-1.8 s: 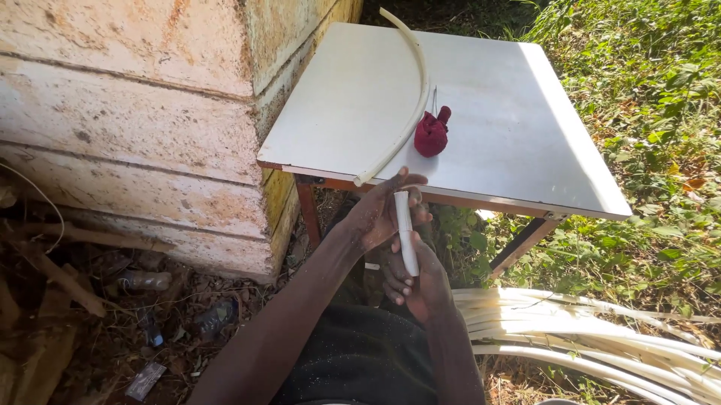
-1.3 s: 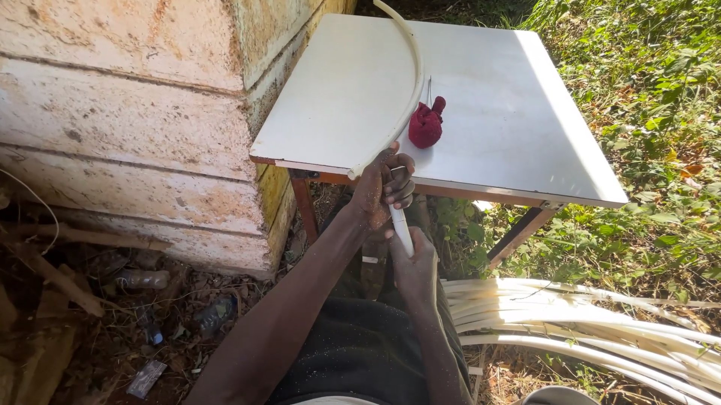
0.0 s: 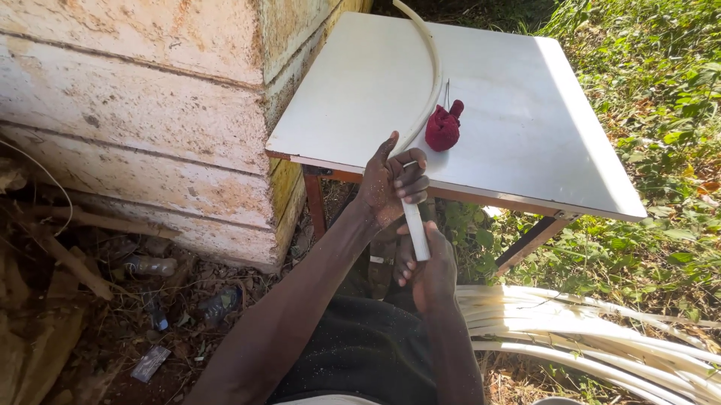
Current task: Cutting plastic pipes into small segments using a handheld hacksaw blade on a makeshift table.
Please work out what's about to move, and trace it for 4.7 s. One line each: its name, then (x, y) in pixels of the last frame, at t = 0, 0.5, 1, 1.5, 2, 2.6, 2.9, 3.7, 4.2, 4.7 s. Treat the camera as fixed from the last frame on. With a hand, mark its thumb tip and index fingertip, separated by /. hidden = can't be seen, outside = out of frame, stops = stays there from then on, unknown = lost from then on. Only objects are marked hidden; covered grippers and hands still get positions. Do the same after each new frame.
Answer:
short white pipe pieces: (415, 225) (416, 221) (418, 235) (421, 230) (422, 216) (360, 133) (347, 122) (341, 139) (341, 129) (340, 130)
left hand: (395, 131)/(426, 163) (396, 135)/(421, 165) (416, 145)/(429, 185) (416, 143)/(427, 181) (425, 173)/(441, 190) (352, 110)/(375, 107) (347, 98)/(347, 100) (332, 113)/(344, 116) (330, 118)/(337, 119) (329, 128)/(329, 125)
right hand: (432, 223)/(398, 232) (411, 226)/(415, 226) (412, 232)/(413, 245) (413, 224)/(411, 239) (449, 223)/(410, 224) (422, 230)/(392, 236) (419, 231)/(392, 236) (393, 236)/(372, 241) stops

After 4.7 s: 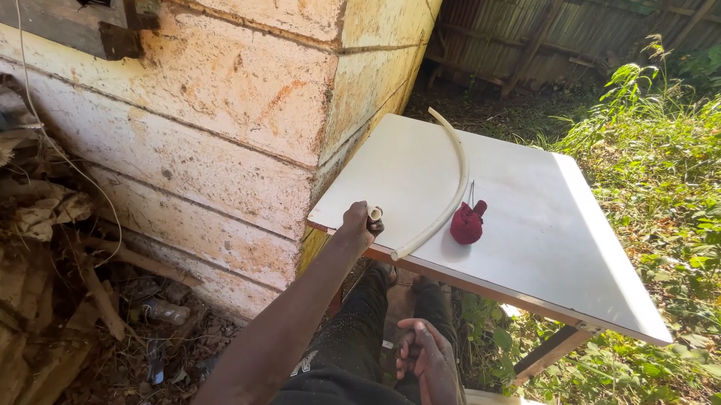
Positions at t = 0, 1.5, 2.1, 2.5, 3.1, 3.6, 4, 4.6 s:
short white pipe pieces: (375, 214) (397, 180) (447, 231) (468, 249) (463, 266) (461, 265) (450, 265) (447, 272)
left hand: (366, 210)/(367, 208) (397, 149)/(400, 150) (468, 166)/(479, 189) (485, 235)/(489, 247) (478, 235)/(488, 257) (461, 232)/(474, 251) (446, 236)/(457, 252) (456, 197)/(473, 220)
right hand: (418, 322)/(397, 325) (428, 310)/(419, 344) (450, 246)/(441, 251) (459, 256)/(441, 267) (465, 259)/(446, 281) (464, 266)/(447, 280) (451, 274)/(437, 291) (449, 264)/(427, 274)

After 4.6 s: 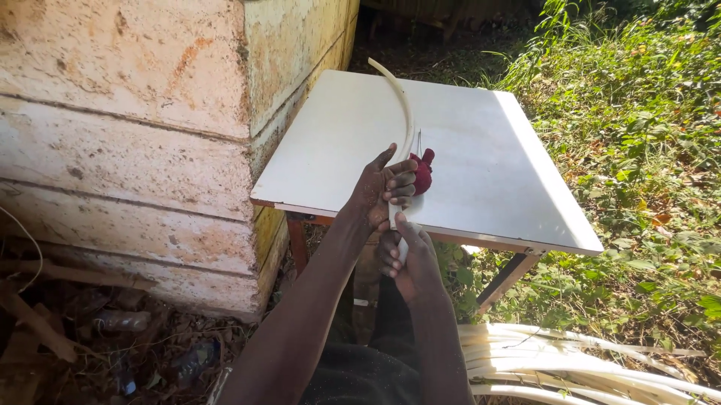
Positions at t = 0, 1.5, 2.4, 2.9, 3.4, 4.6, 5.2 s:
short white pipe pieces: (398, 223) (440, 232) (406, 233) (427, 249) (432, 251) (456, 258) (474, 275)
left hand: (397, 144)/(417, 165) (436, 202)/(436, 203) (413, 194)/(418, 188) (422, 208)/(419, 219) (428, 235)/(427, 231) (447, 257)/(453, 240) (454, 266)/(468, 256)
right hand: (398, 214)/(378, 227) (446, 211)/(417, 213) (401, 226)/(401, 220) (436, 225)/(420, 224) (429, 230)/(426, 229) (472, 243)/(453, 234) (478, 256)/(475, 246)

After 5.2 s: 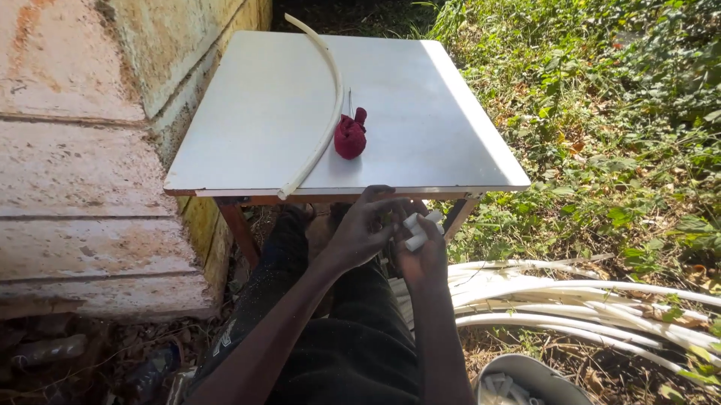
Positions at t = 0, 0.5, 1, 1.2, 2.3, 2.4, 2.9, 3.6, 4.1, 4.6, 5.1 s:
short white pipe pieces: (418, 231) (551, 369) hidden hidden hidden hidden hidden hidden hidden hidden hidden
hacksaw blade with red cloth grip: (350, 134) (350, 134) (350, 134) (350, 134) (358, 118) (368, 121) (401, 253) (379, 244) (374, 234) (369, 237) (406, 234)
left hand: (395, 226)/(408, 213) (387, 220)/(392, 204) (406, 209)/(401, 193) (482, 282)/(495, 258) (322, 244)/(334, 241) (315, 242)/(330, 236) (409, 265)/(411, 263) (391, 247)/(398, 240) (380, 248)/(379, 228) (370, 239)/(374, 234) (396, 268)/(405, 243)
right hand: (419, 211)/(416, 202) (560, 348)/(559, 353) (537, 362)/(533, 360) (455, 268)/(445, 249) (347, 111)/(357, 131) (361, 129)/(361, 138) (403, 296)/(396, 280) (381, 291)/(394, 264) (378, 263)/(377, 262) (370, 273)/(373, 263) (403, 249)/(407, 238)

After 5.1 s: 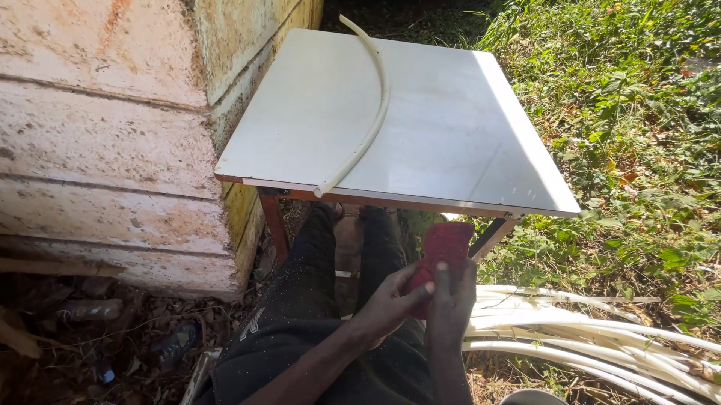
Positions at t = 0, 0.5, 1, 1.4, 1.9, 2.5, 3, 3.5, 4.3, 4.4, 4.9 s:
hacksaw blade with red cloth grip: (444, 249) (425, 244) (424, 254) (419, 261) (434, 258) (416, 259) (415, 274) (406, 275) (429, 263) (423, 264) (419, 260)
left hand: (435, 283)/(444, 259) (418, 270)/(424, 250) (415, 270)/(431, 257) (411, 267)/(425, 287) (429, 286)/(428, 260) (422, 286)/(429, 251) (404, 266)/(414, 265) (404, 259)/(409, 276) (425, 285)/(434, 271) (421, 281)/(434, 259) (418, 275)/(416, 269)
right hand: (442, 265)/(446, 254) (465, 250)/(472, 244) (450, 267)/(471, 233) (425, 265)/(413, 246) (442, 243)/(426, 245) (430, 257)/(415, 237) (415, 277)/(437, 277) (421, 267)/(447, 279) (448, 252)/(459, 259) (443, 251)/(454, 254) (434, 266)/(421, 253)

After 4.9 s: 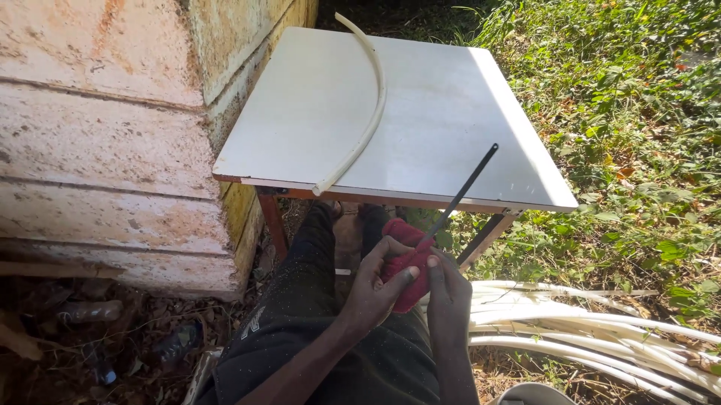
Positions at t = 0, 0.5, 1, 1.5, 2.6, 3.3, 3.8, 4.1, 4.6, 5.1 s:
hacksaw blade with red cloth grip: (416, 252) (426, 263) (414, 252) (409, 247) (402, 255) (394, 236) (387, 275) (394, 273) (413, 276) (417, 283)
long curved white pipe: (381, 104) (381, 104) (381, 104) (381, 104) (381, 104) (381, 104) (381, 104) (381, 104) (381, 95) (440, 96)
left hand: (415, 267)/(414, 261) (426, 281)/(421, 268) (412, 274)/(407, 272) (399, 253)/(405, 244) (378, 241)/(378, 231) (398, 247)/(407, 249) (390, 253)/(403, 261) (359, 230)/(374, 232) (333, 187)/(335, 201) (350, 196)/(350, 207)
right hand: (432, 259)/(418, 247) (434, 259)/(435, 225) (434, 251)/(450, 247) (419, 254)/(424, 249) (403, 251)/(389, 246) (405, 264)/(387, 257) (391, 272)/(374, 281) (399, 271)/(384, 276) (420, 275)/(399, 275) (424, 280)/(406, 279)

